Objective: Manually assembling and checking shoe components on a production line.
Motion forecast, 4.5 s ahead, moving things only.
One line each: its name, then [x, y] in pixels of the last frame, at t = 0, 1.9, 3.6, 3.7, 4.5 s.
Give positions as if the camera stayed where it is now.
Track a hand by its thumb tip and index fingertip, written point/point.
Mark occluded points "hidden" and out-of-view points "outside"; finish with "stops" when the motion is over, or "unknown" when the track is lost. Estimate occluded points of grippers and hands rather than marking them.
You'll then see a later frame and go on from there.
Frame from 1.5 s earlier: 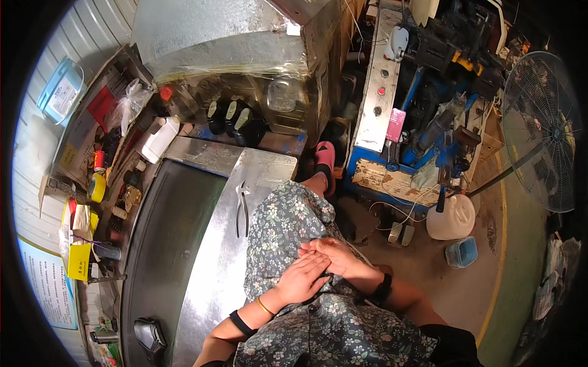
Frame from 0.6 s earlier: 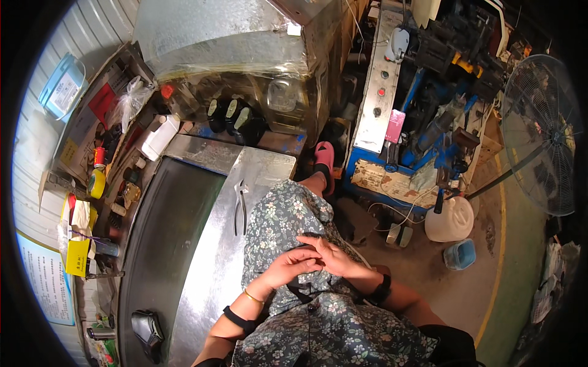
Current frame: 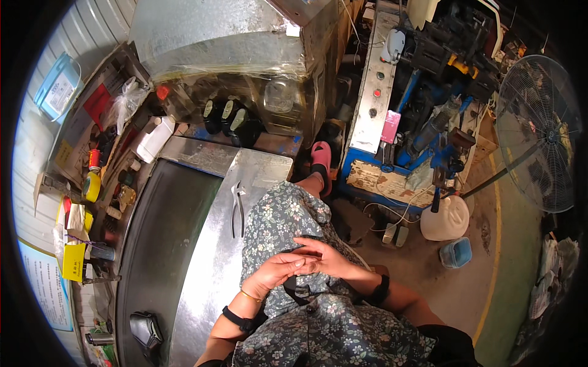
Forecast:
left hand: [300, 262]/[313, 262] [315, 262]/[314, 261] [315, 266]/[314, 265] [314, 267]/[312, 266] [302, 262]/[304, 261]
right hand: [308, 267]/[295, 240] [310, 262]/[307, 230] [311, 263]/[307, 231] [309, 265]/[305, 233] [310, 260]/[311, 226]

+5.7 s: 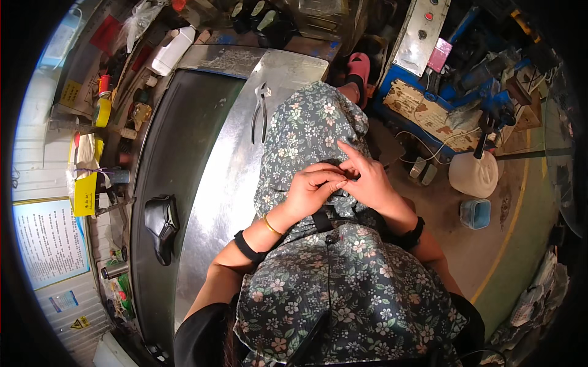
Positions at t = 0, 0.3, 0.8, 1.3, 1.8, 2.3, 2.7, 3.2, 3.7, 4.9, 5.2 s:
black leather shoe on a last with white insole: [162, 226] [162, 226] [162, 226] [162, 226] [162, 226] [162, 226] [162, 226] [162, 226] [162, 226] [293, 161] [336, 199]
left hand: [342, 185]/[344, 179] [343, 184]/[342, 181] [341, 186]/[336, 185] [340, 182]/[341, 178] [342, 185]/[339, 183] [342, 184]/[338, 182] [323, 168]/[327, 173] [334, 174]/[335, 177] [218, 179]/[214, 172] [244, 196]/[270, 196] [291, 103]/[309, 94]
right hand: [339, 179]/[341, 139] [337, 180]/[338, 143] [335, 183]/[337, 143] [339, 177]/[343, 139] [339, 181]/[332, 150] [336, 182]/[332, 148] [336, 177]/[344, 138] [336, 179]/[337, 144] [335, 180]/[334, 172] [356, 152]/[358, 67] [311, 151]/[311, 122]

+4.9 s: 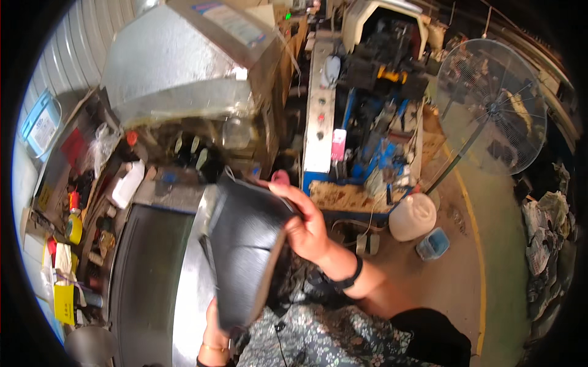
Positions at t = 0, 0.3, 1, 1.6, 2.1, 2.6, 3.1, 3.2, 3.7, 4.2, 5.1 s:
black leather shoe on a last with white insole: [246, 248] [277, 268] [276, 261] [270, 270] [263, 261] [245, 276] [250, 281] [244, 282] [241, 274] [238, 272] [293, 230]
left hand: [219, 299]/[239, 297] [236, 224]/[246, 215] [271, 246]/[255, 218] [267, 247]/[251, 228] [237, 239]/[239, 222] [233, 259]/[217, 246] [208, 250]/[224, 238] [203, 233]/[227, 225] [239, 250]/[232, 229] [255, 273]/[232, 227] [231, 251]/[219, 238]
right hand: [278, 235]/[266, 191] [257, 251]/[251, 232] [289, 261]/[287, 244] [280, 250]/[280, 246] [286, 267]/[281, 246] [255, 278]/[261, 250] [270, 290]/[271, 255] [273, 284]/[270, 253] [237, 237]/[229, 236] [248, 253]/[231, 229] [339, 208]/[319, 210]

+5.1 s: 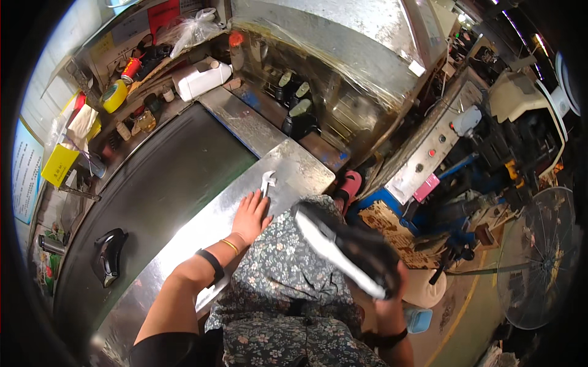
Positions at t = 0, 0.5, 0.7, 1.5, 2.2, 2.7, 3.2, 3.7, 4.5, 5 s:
black leather shoe on a last with white insole: [349, 252] [327, 131] stops
black leather shoe on a last with white insole: [109, 255] [109, 255] [109, 255] [122, 257] [269, 275] [314, 288] [315, 286] [308, 284] [305, 280] [271, 283]
left hand: [268, 219]/[265, 198] [270, 221]/[268, 202] [273, 221]/[268, 200] [128, 246]/[115, 248] [248, 312]/[231, 252] [323, 279]/[315, 220] [331, 265]/[339, 230] [317, 259]/[312, 230] [297, 242]/[306, 220] [262, 280]/[256, 250]
right hand: [401, 261]/[382, 248] [321, 141]/[327, 132] [301, 235]/[295, 227] [288, 276]/[280, 264] [309, 239]/[316, 205] [315, 269]/[320, 243] [325, 286]/[336, 264] [330, 268]/[315, 259] [316, 283]/[322, 254] [290, 273]/[315, 245]

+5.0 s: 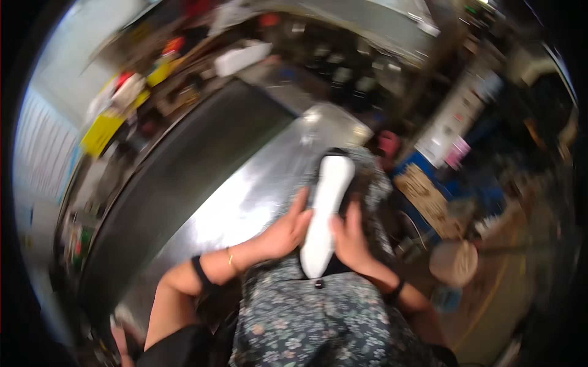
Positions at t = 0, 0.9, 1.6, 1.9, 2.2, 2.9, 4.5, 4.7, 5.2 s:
black leather shoe on a last with white insole: [327, 213] [354, 223] [319, 209] [282, 190] [293, 70] [326, 64] stops
black leather shoe on a last with white insole: hidden hidden hidden hidden [138, 185] [138, 185] [142, 178] [149, 147] [401, 196]
left hand: [320, 207]/[318, 180] [374, 178]/[383, 166] [324, 127]/[333, 154] [280, 148]/[283, 133] [291, 60]/[283, 42] [291, 129]/[292, 123] [162, 197]/[161, 206] [179, 179]/[187, 184] [324, 192]/[342, 200]
right hand: [347, 204]/[373, 181] [386, 173]/[374, 165] [324, 207]/[331, 154] [346, 172]/[344, 164] [351, 173]/[348, 170] [438, 174]/[428, 165] [375, 225]/[370, 219] [377, 206]/[372, 201] [420, 210]/[434, 177]

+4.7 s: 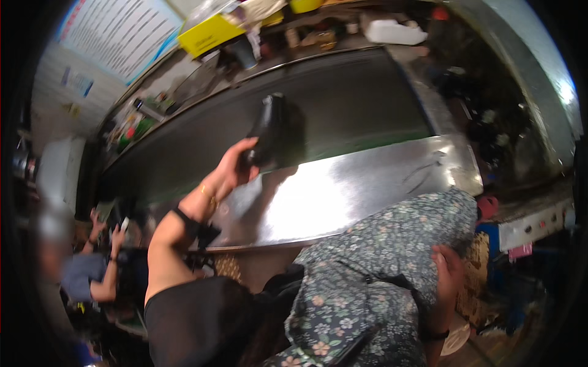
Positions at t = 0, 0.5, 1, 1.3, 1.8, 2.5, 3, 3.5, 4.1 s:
black leather shoe on a last with white insole: [267, 131] [487, 295] [497, 329] [476, 297] [472, 289] [479, 293] [463, 296] [458, 242] [462, 262]
left hand: [256, 141]/[262, 149] [413, 232]/[419, 240] [467, 243]/[471, 233] [470, 247]/[480, 223] [446, 254]/[457, 227] [453, 211]/[457, 202] [427, 247]/[435, 208] [492, 168]/[498, 183] [473, 242]/[481, 222]
right hand: [439, 255]/[437, 248] [479, 292]/[501, 268] [445, 272]/[471, 248] [442, 275]/[438, 270] [439, 267]/[442, 259] [447, 260]/[452, 240] [439, 257]/[454, 239] [461, 250]/[486, 233] [482, 281]/[483, 232]

